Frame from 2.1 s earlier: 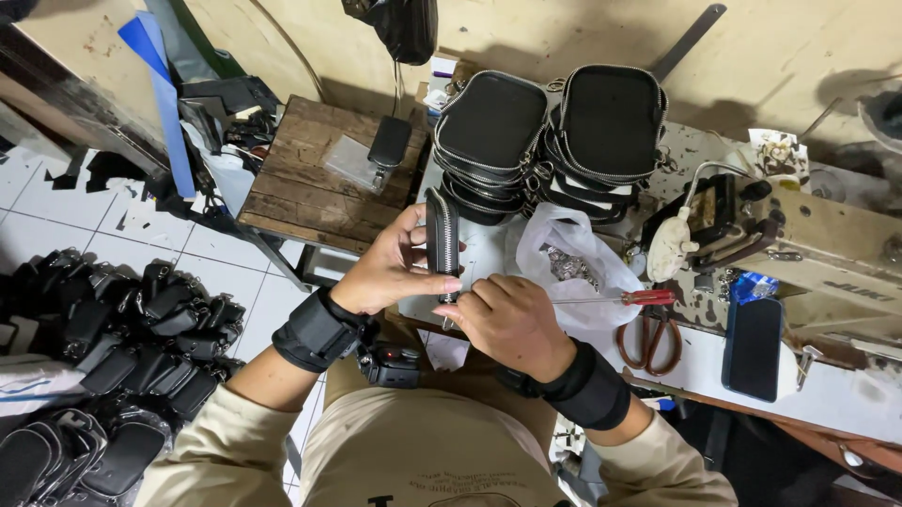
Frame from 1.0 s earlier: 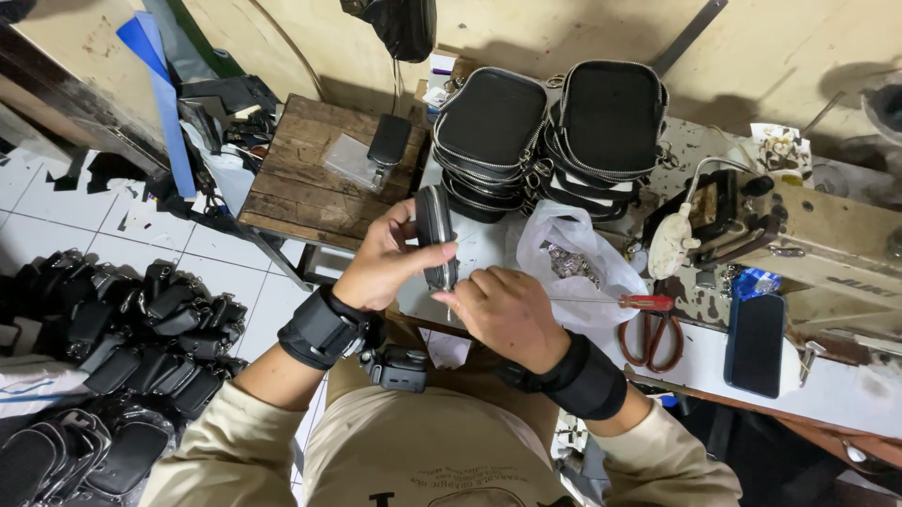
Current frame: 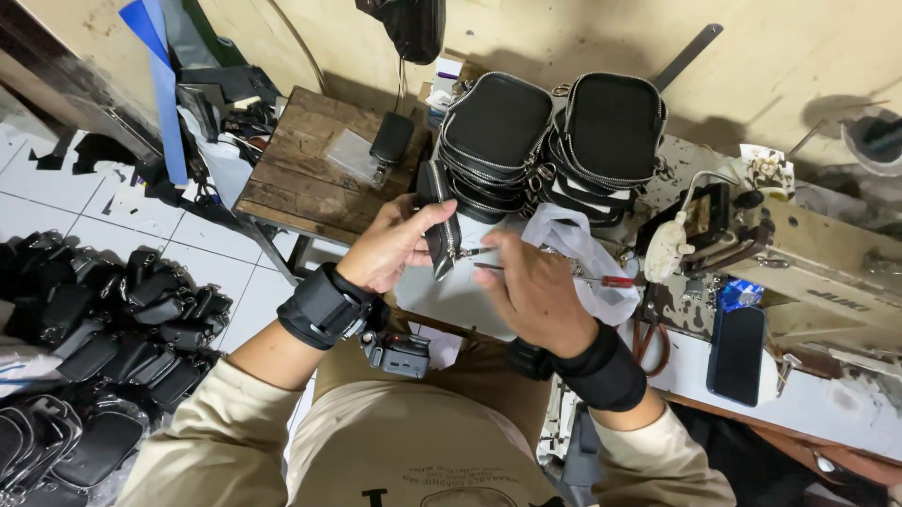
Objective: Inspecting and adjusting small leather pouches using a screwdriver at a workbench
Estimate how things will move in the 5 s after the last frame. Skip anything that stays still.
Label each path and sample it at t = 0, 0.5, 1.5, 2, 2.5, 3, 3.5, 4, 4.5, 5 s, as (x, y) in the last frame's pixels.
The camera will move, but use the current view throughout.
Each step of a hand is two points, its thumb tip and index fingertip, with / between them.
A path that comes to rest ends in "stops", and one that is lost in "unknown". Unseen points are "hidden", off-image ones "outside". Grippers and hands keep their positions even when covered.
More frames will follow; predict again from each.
small black zippered leather pouch: (438, 223) (448, 221) (420, 149) (423, 198) (413, 201) (429, 214) (433, 210) (435, 231) (453, 249) (452, 253)
long red-handled screwdriver: (564, 275) (601, 283) (578, 306) (595, 287) (509, 267) hidden hidden hidden hidden hidden
left hand: (460, 200)/(444, 202) (466, 204)/(446, 206) (425, 126)/(441, 141) (419, 185)/(434, 192) (393, 186)/(438, 194) (398, 197)/(463, 219) (412, 204)/(451, 205) (447, 268)/(438, 193) (468, 299)/(459, 214) (470, 306)/(460, 214)
right hand: (476, 271)/(485, 242) (474, 260)/(488, 268) (452, 295)/(463, 302) (490, 273)/(493, 277) (478, 263)/(482, 262) (443, 284)/(452, 273) (446, 286)/(457, 274) (481, 265)/(480, 253) (464, 260)/(467, 244) (459, 267)/(466, 237)

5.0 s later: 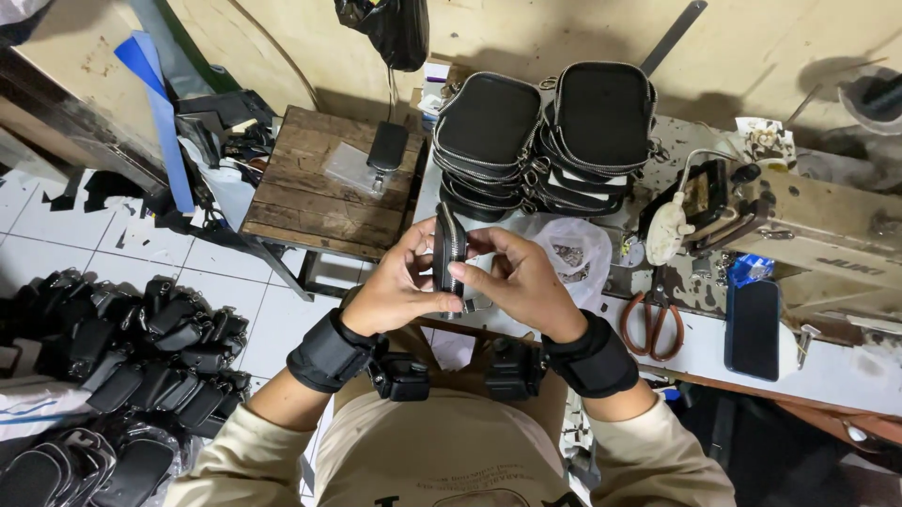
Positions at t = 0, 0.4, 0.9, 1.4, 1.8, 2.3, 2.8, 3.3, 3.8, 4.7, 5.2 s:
small black zippered leather pouch: (448, 256) (453, 265) (440, 280) (426, 285) (428, 290) (368, 292) (406, 296) (408, 294) (438, 294) stops
long red-handled screwdriver: hidden hidden hidden hidden (444, 319) hidden hidden hidden (427, 233) stops
left hand: (470, 307)/(454, 218) (461, 343)/(444, 220) (441, 262)/(434, 253) (438, 266)/(437, 261) (417, 263)/(420, 260) (354, 254)/(358, 257) (401, 263)/(405, 264) (409, 268)/(413, 263) (442, 266)/(444, 256) (441, 262)/(445, 259) (431, 264)/(435, 268)
right hand: (455, 270)/(461, 240) (443, 313)/(447, 255) (434, 333)/(447, 269) (443, 254)/(435, 241) (441, 242)/(439, 245) (450, 222)/(450, 220) (486, 234)/(474, 210) (450, 248)/(441, 242) (447, 252)/(443, 236) (457, 245)/(448, 229) (447, 273)/(452, 271)

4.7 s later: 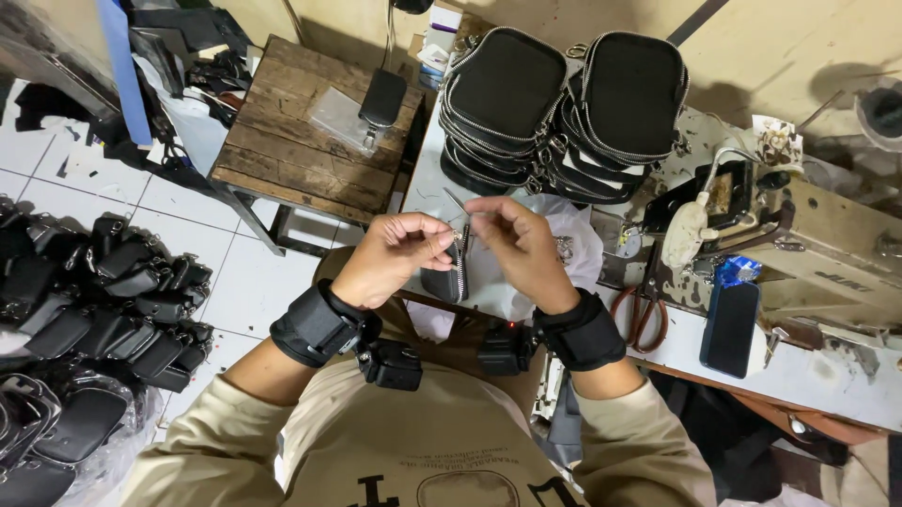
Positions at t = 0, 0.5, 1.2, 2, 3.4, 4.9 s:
small black zippered leather pouch: (448, 268) (443, 270) (451, 269) (460, 261) (464, 259) (432, 259)
long red-handled screwdriver: (472, 218) (472, 218) (472, 218) (472, 218) (472, 218) (525, 242)
left hand: (454, 239)/(456, 235) (442, 240)/(445, 243) (448, 260)/(447, 262) (452, 242)/(452, 250) (456, 243)/(459, 245) (434, 221)/(438, 224)
right hand: (474, 222)/(465, 204) (457, 251)/(462, 249) (453, 270)/(461, 270) (450, 264)/(468, 243) (455, 252)/(465, 245) (506, 238)/(490, 231)

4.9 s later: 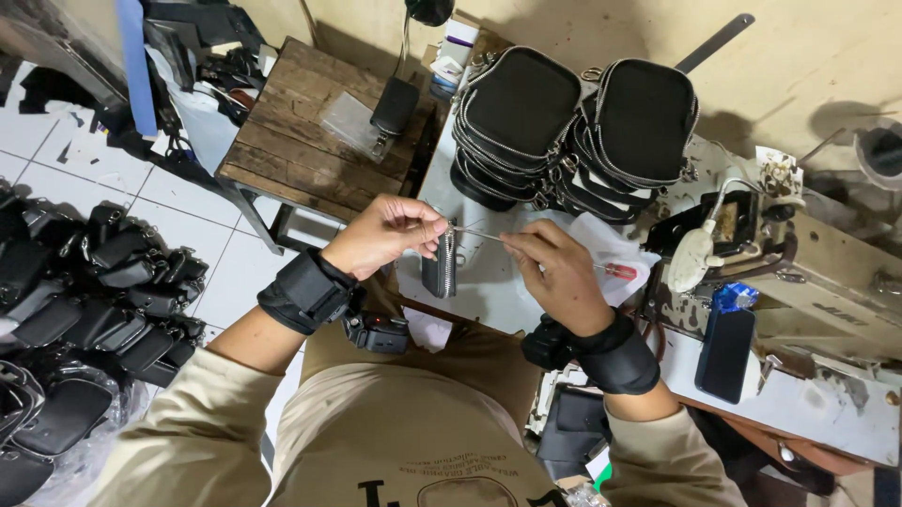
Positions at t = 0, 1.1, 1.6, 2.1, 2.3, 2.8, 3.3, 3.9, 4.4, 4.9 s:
small black zippered leather pouch: (441, 265) (445, 237) (446, 236) (416, 225) (436, 235) (465, 255) (455, 262) (450, 261) (434, 250) (424, 245)
long red-handled screwdriver: (543, 252) (561, 267) (566, 265) (726, 282) (648, 291) hidden hidden (565, 259) (543, 274) (512, 255)
left hand: (445, 227)/(448, 231) (447, 208)/(440, 207) (466, 279)/(466, 220) (433, 267)/(421, 208) (449, 277)/(445, 213) (450, 279)/(468, 228) (447, 286)/(474, 231) (458, 284)/(471, 231) (434, 269)/(452, 220) (420, 264)/(441, 212)
right hand: (515, 248)/(500, 240) (451, 267)/(475, 279) (457, 258)/(484, 275) outside/(898, 305) (734, 250)/(740, 247) (483, 242)/(493, 218) (487, 255)/(488, 243) (482, 257)/(475, 248) (580, 247)/(530, 234) (501, 248)/(499, 235)

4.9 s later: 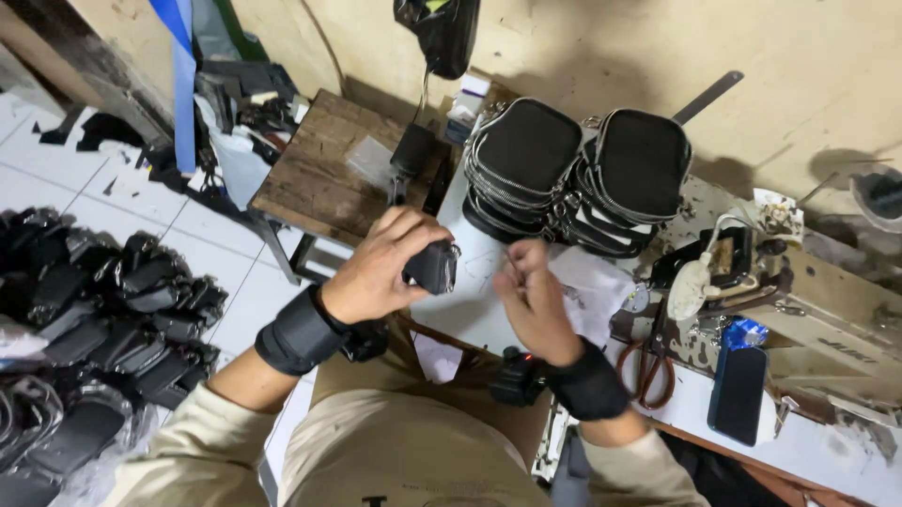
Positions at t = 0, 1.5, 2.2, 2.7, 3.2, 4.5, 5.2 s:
small black zippered leather pouch: (433, 266) (431, 262) (469, 236) (454, 254) (468, 273) (457, 268) (443, 255)
long red-handled screwdriver: (516, 279) (590, 306) (524, 266) (536, 229) (546, 258) (537, 287) (600, 313)
left hand: (429, 285)/(450, 235) (422, 284)/(449, 233) (469, 283)/(435, 185) (480, 306)/(476, 244) (480, 304)/(484, 254) (466, 293)/(476, 241) (416, 277)/(457, 236)
right hand: (506, 271)/(505, 260) (574, 289)/(545, 284) (493, 231)/(492, 224) (501, 235)/(496, 210) (495, 251)/(505, 245) (508, 288)/(510, 233) (564, 294)/(546, 289)

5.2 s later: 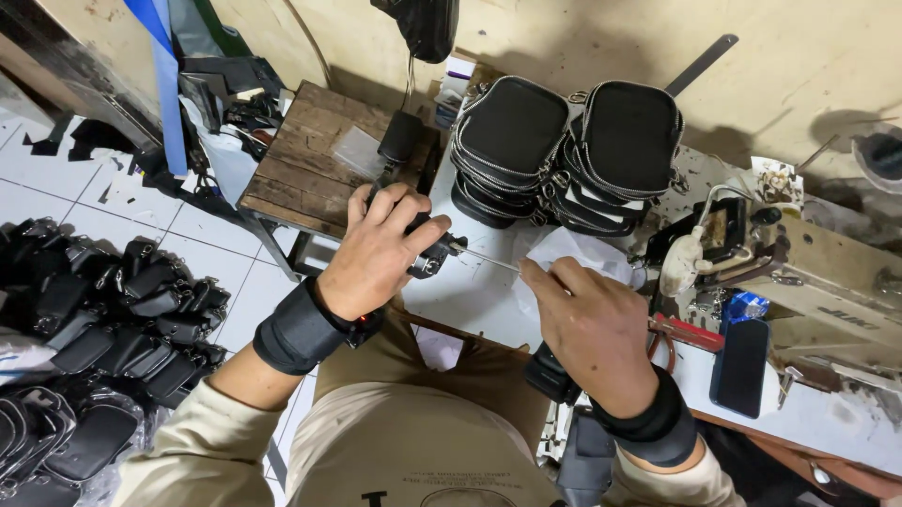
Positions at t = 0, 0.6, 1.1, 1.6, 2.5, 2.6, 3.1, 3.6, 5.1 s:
small black zippered leather pouch: (427, 246) (424, 247) (447, 262) (432, 256) (427, 262) (423, 259) (370, 246) (335, 158) (329, 136)
long red-handled screwdriver: (585, 296) (593, 300) (580, 308) (595, 309) (580, 300) (567, 293) (544, 288) (556, 299) (558, 299)
left hand: (402, 270)/(439, 227) (400, 268)/(439, 227) (449, 263)/(467, 252) (419, 273)/(451, 237) (431, 288)/(447, 235) (432, 287)/(445, 233) (401, 264)/(368, 221) (359, 181)/(324, 158) (298, 144)/(300, 158)
right hand: (548, 279)/(530, 275) (562, 280)/(532, 277) (530, 287)/(509, 283) (559, 294)/(537, 291) (545, 286)/(524, 286) (534, 283)/(513, 282) (498, 270)/(489, 273) (514, 280)/(510, 274) (520, 285)/(522, 276)

